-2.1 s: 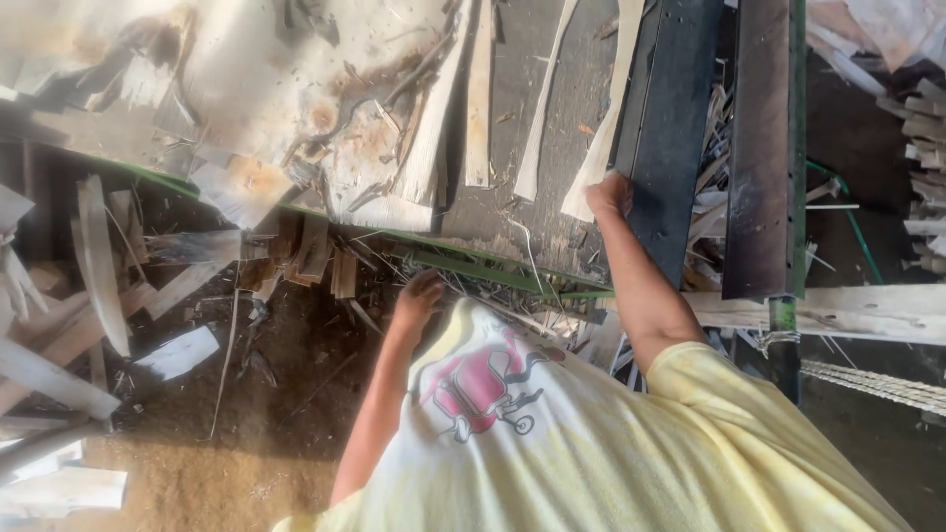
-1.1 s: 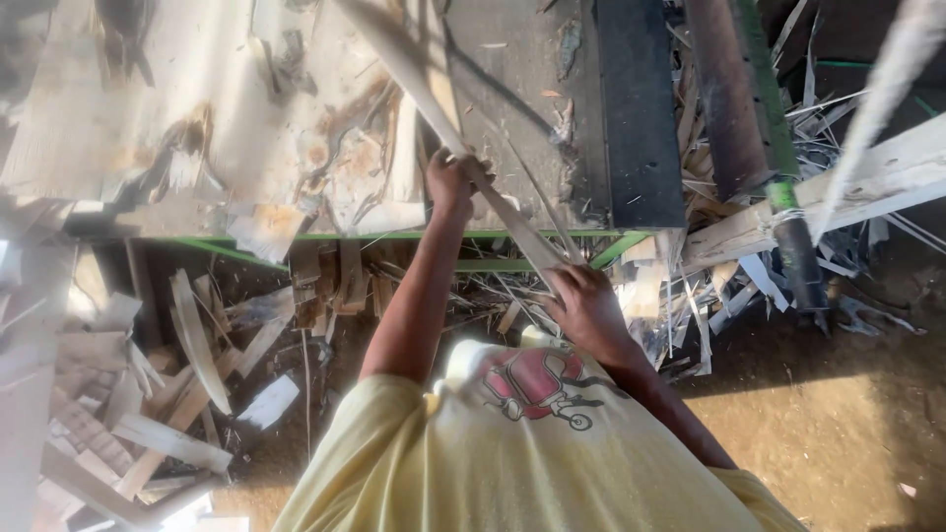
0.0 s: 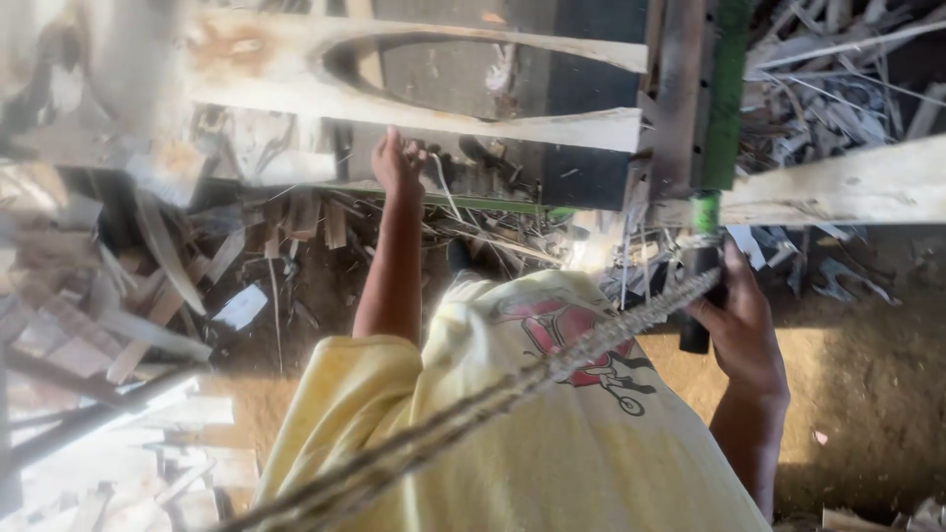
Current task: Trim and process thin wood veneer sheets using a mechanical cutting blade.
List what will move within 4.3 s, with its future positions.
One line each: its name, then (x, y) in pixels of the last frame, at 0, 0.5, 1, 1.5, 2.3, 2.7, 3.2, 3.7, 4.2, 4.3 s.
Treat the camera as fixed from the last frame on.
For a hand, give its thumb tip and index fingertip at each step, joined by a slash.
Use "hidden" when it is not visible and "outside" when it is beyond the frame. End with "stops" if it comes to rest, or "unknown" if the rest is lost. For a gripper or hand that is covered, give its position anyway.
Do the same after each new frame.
forked veneer piece with orange knot: (318, 81) (362, 68) (509, 59) (558, 86) (569, 76) (531, 104) (459, 139) (310, 220) (326, 217) (324, 210)
green cutter blade with lever handle: (705, 100) (711, 95) (693, 111) (679, 136) (663, 126) (698, 107) (731, 71) stops
left hand: (391, 126)/(398, 132) (453, 97)/(447, 98) (434, 51)/(373, 50) (505, 92)/(485, 96) (526, 85)/(506, 89) (487, 144)/(472, 129) (426, 191)/(410, 177) (284, 276)/(282, 258) (295, 274)/(296, 256) (296, 275)/(293, 254)
right hand: (687, 297)/(715, 234) (681, 277)/(715, 218) (665, 267)/(710, 214) (653, 277)/(705, 225) (662, 280)/(695, 240) (682, 268)/(685, 247) (576, 243)/(565, 232) (356, 267)/(357, 246) (350, 270)/(369, 238) (348, 268)/(361, 232)

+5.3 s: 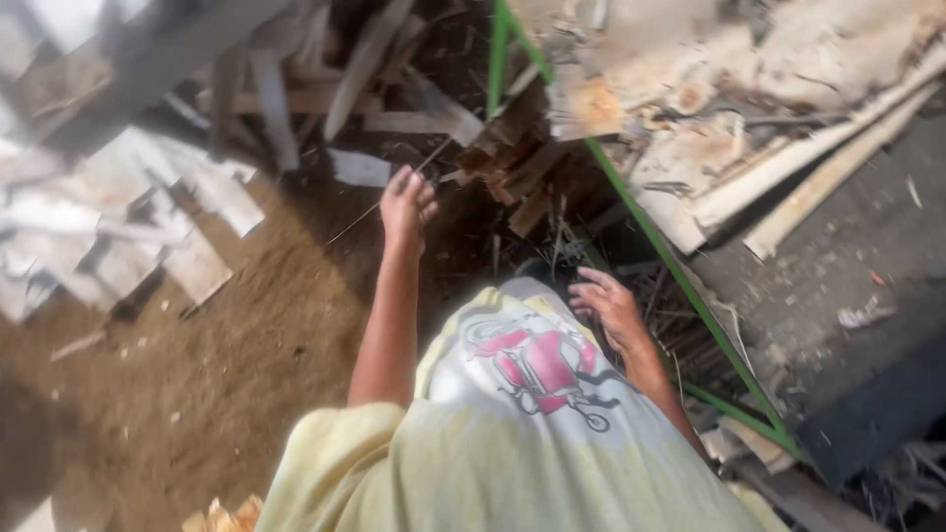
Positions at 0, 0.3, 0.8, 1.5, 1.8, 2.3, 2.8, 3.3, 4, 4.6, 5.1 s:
gray-brown bark scrap: hidden hidden (836, 107) (827, 122) (879, 100) outside outside outside (890, 262) (867, 284) (887, 286)
left hand: (416, 177)/(410, 166) (527, 187)/(522, 175) (567, 48)/(563, 39) (642, 49)/(639, 2) (722, 40)/outside (766, 46)/outside (758, 53)/outside (763, 41)/outside (764, 41)/outside (758, 46)/outside (760, 14)/outside
right hand: (582, 287)/(581, 270) (642, 222)/(654, 203) (677, 186)/(708, 171) (782, 120)/(810, 121) (851, 124)/(856, 121) outside (933, 86)/(932, 98) unknown

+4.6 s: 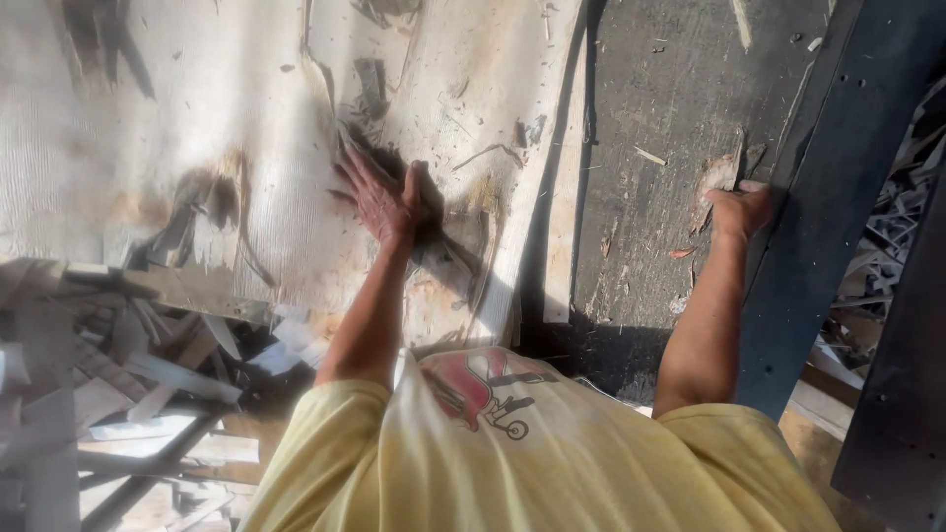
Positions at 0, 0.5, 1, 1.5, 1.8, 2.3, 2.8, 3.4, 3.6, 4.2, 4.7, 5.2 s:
large veneer sheet with holes: (281, 148) (281, 148) (281, 148) (294, 148) (289, 134) (318, 149) (309, 144) (333, 152) (353, 171) (340, 172) (318, 182) (306, 181)
gray-brown bark scrap: (721, 180) (739, 172) hidden hidden hidden hidden hidden hidden hidden hidden hidden hidden
small thin wood splinter: hidden hidden (429, 199) (392, 146) (409, 134) hidden hidden hidden hidden hidden hidden hidden
narrow bark sliver: hidden hidden hidden hidden hidden hidden hidden hidden hidden (125, 123) (155, 77) (404, 67)
left hand: (423, 165)/(346, 150) (387, 175)/(319, 162) (265, 264)/(258, 262) (248, 269)/(248, 269) (240, 273)/(250, 264) (261, 297)/(274, 289) (168, 288)/(147, 292) (246, 260)/(244, 253) (221, 270)/(204, 267) (139, 314)/(141, 310) (178, 356)/(174, 357) (148, 346)/(146, 335)
right hand: (715, 192)/(747, 184) (721, 180)/(759, 167) unknown

